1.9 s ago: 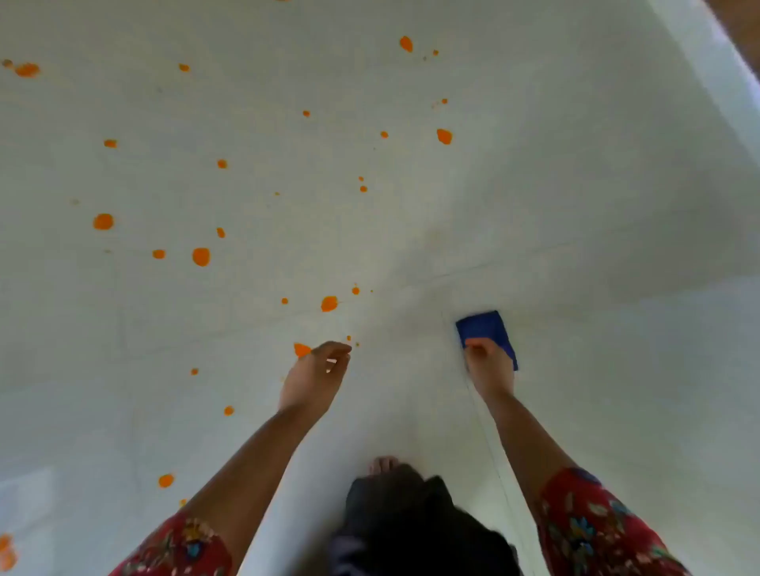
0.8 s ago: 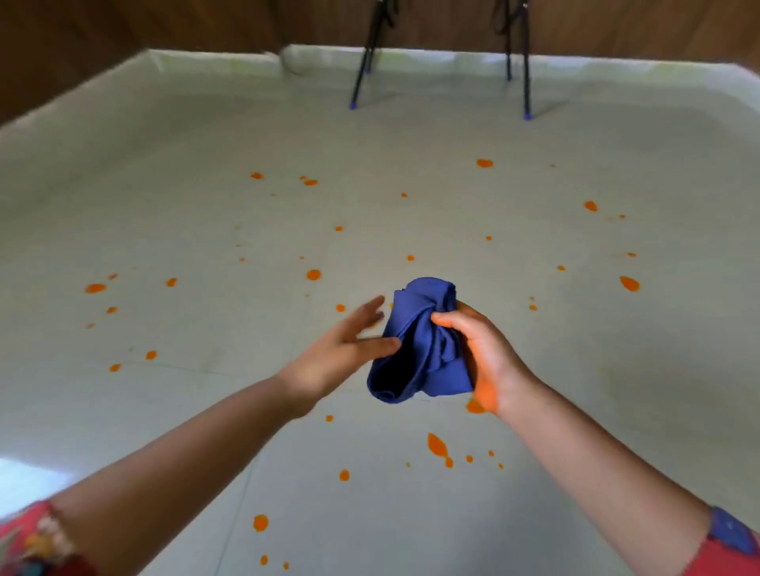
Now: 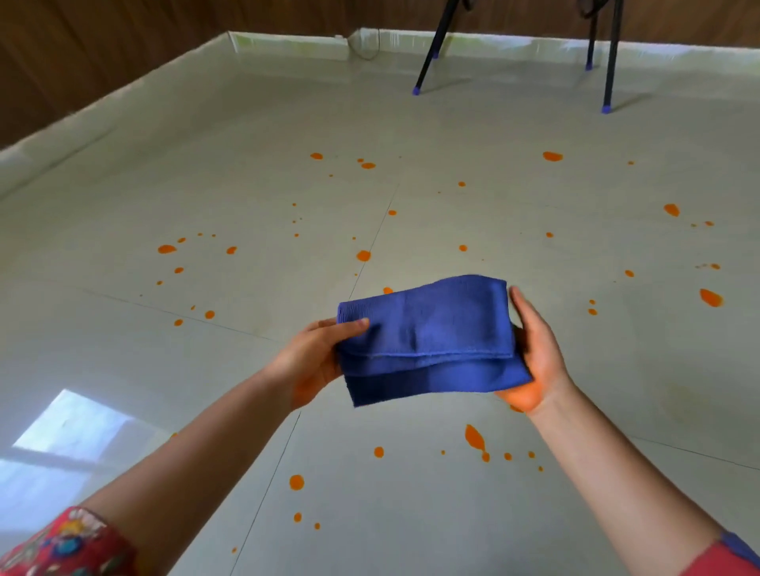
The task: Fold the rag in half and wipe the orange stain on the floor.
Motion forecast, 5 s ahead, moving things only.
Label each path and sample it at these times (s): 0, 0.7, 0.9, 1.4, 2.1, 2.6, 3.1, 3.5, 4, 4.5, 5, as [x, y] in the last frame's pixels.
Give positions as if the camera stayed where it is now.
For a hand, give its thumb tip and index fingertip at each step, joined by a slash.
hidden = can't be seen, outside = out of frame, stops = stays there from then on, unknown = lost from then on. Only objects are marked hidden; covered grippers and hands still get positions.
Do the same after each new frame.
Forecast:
blue rag: [430, 340] [298, 417] [289, 507] [331, 534] [279, 568] [251, 497] [220, 418] [193, 410] [200, 387] [228, 417] [275, 402]
left hand: [367, 319]/[382, 323] [185, 490]/[191, 479] [184, 541]/[187, 517] [131, 508]/[120, 483] [109, 517]/[103, 484] [107, 517]/[103, 484] [103, 527]/[97, 488] [106, 522]/[99, 488] [105, 521]/[94, 490] [105, 523]/[99, 489] [186, 468]/[171, 435]
right hand: [496, 291]/[453, 302] [322, 422]/[281, 407] [347, 548]/[287, 537] [304, 561]/[289, 518] outside/[231, 566] [229, 514]/[208, 496] [192, 423]/[193, 393] [168, 417]/[161, 393] [174, 395]/[171, 370] [204, 425]/[198, 397] [249, 406]/[248, 376]

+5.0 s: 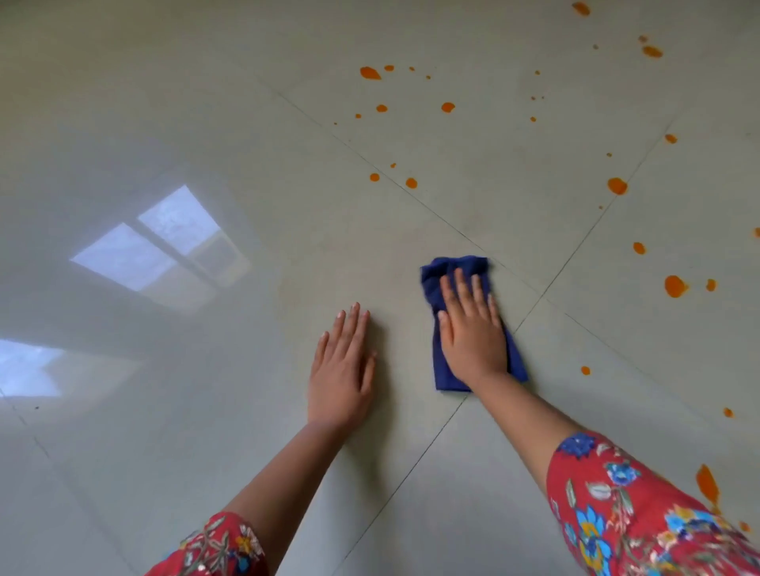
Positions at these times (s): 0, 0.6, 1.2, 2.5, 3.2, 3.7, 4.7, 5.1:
blue rag: [471, 324] [528, 436] [606, 414] [646, 456] [750, 487] [741, 388] [704, 481] outside
left hand: [368, 353]/[360, 310] [410, 369]/[393, 320] [507, 389]/[494, 342] [578, 428]/[557, 369] [585, 431]/[579, 375] [626, 433]/[609, 372] [655, 431]/[624, 367] [672, 473]/[676, 405]
right hand: [440, 314]/[446, 279] [495, 441]/[478, 393] [572, 399]/[574, 362] [615, 434]/[626, 397] [720, 456]/[739, 428] [703, 364]/[721, 333] [669, 456]/[678, 416] [702, 550]/[718, 508]

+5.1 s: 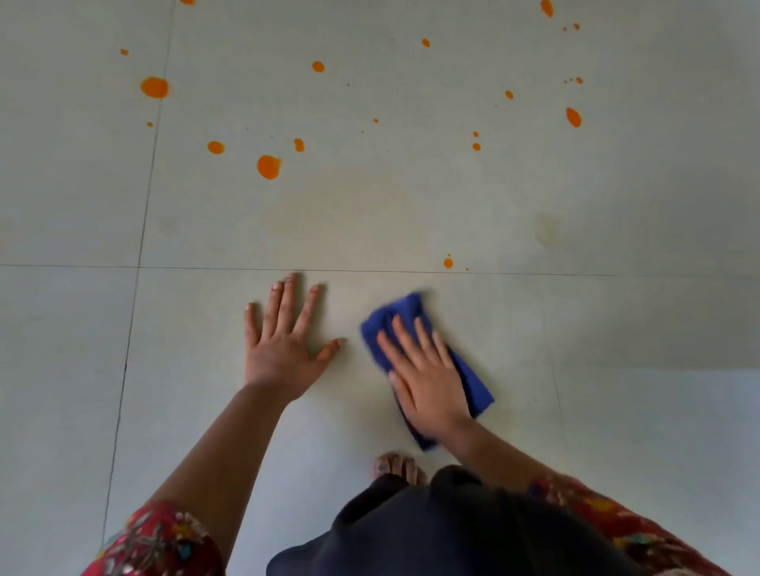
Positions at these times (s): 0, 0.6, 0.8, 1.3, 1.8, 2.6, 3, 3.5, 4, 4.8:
blue rag: [424, 369] [488, 373] [503, 281] [439, 217] [377, 233] [315, 264] [269, 291] [106, 249] [15, 213] outside
left hand: [338, 337]/[310, 282] [338, 336]/[311, 281] [339, 337]/[311, 282] [300, 314]/[270, 268] [277, 313]/[240, 269] [135, 377]/[138, 317] [76, 334]/[83, 272] outside outside outside
right hand: [395, 367]/[391, 328] [458, 362]/[460, 327] [486, 261]/[502, 239] [414, 206]/[421, 178] [345, 227]/[345, 193] [279, 268]/[261, 241] [236, 301]/[206, 275] [67, 262]/[34, 215] outside outside

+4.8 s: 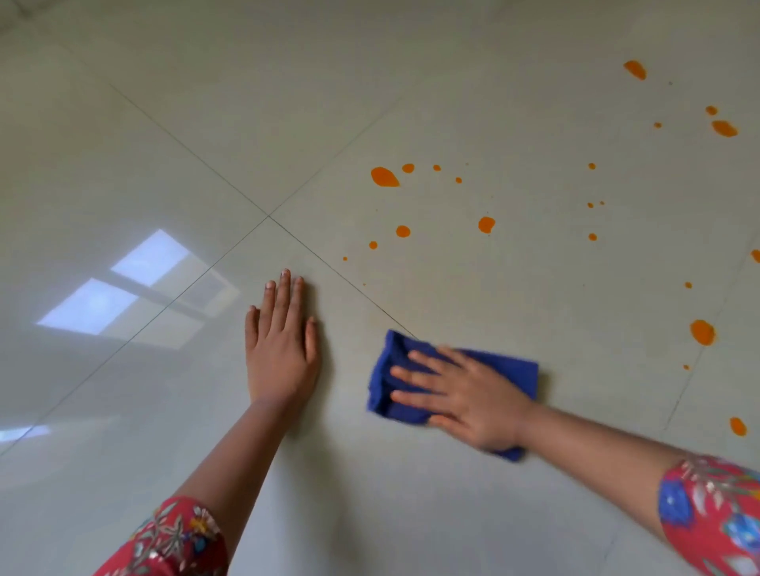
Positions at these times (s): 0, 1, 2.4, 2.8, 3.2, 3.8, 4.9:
blue rag: [454, 393] [438, 261] [514, 236] [469, 212] [481, 172] [419, 178] [568, 326]
left hand: [306, 320]/[295, 279] [310, 301]/[297, 266] [352, 236]/[344, 201] [350, 236]/[345, 202] [351, 236]/[345, 202] [348, 233]/[341, 198] [450, 306]/[439, 262]
right hand: [426, 413]/[393, 385] [401, 253]/[402, 219] [481, 224]/[496, 193] [437, 206]/[439, 174] [450, 163]/[458, 133] [389, 178]/[379, 149] [533, 325]/[519, 289]

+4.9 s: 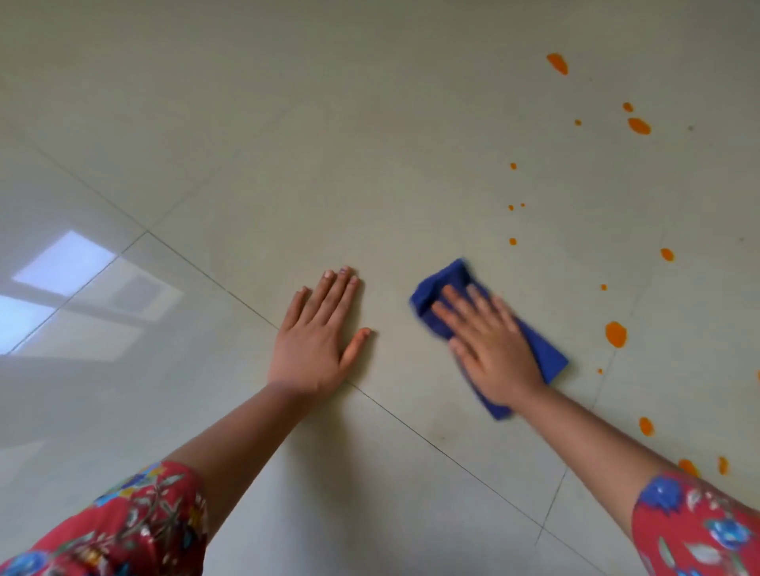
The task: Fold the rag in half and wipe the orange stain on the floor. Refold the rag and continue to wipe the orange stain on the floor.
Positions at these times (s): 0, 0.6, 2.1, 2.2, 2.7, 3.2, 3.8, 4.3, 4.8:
blue rag: [487, 338] [512, 334] [537, 265] [550, 247] [500, 418] [586, 446] [635, 432] [662, 463] [574, 385]
left hand: [362, 327]/[350, 277] [358, 316]/[361, 274] [437, 296]/[422, 247] [433, 294]/[422, 247] [401, 359]/[409, 331] [581, 365]/[584, 372] [511, 356]/[568, 386] [625, 392]/[626, 381] [494, 321]/[487, 327]
right hand: [453, 338]/[439, 301] [477, 321]/[477, 286] [505, 258]/[506, 226] [521, 233]/[533, 204] [502, 380]/[486, 382] [651, 359]/[591, 347] [751, 410]/[693, 383] outside/[702, 356] [672, 385]/[647, 382]

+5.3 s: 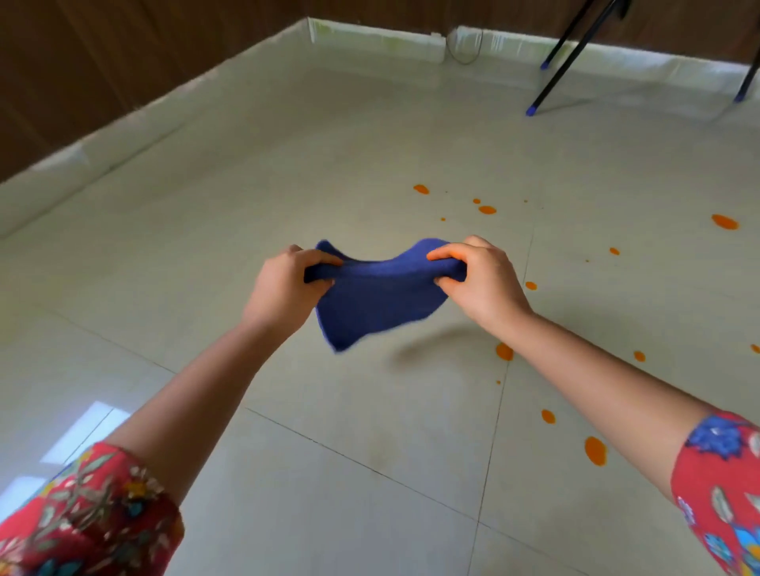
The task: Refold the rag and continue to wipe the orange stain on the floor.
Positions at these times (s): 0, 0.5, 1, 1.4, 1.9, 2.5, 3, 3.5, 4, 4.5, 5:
blue rag: [381, 290] [383, 415] [372, 400] [451, 431] [548, 486] [691, 533] [726, 480] [689, 424] [620, 372] [599, 409] [577, 414]
left hand: [320, 279]/[338, 258] [321, 424]/[330, 417] [344, 457]/[346, 430] [394, 399]/[407, 392] [511, 497]/[515, 486] [503, 426]/[502, 404] [489, 419]/[481, 388] stops
right hand: [446, 279]/[430, 258] [439, 400]/[432, 397] [436, 427]/[408, 405] [503, 426]/[487, 418] [593, 502]/[577, 497] [672, 489]/[700, 492] [696, 450]/[725, 437] [662, 403]/[676, 382] [602, 362]/[603, 337] [589, 410]/[573, 381] [560, 413]/[551, 380]

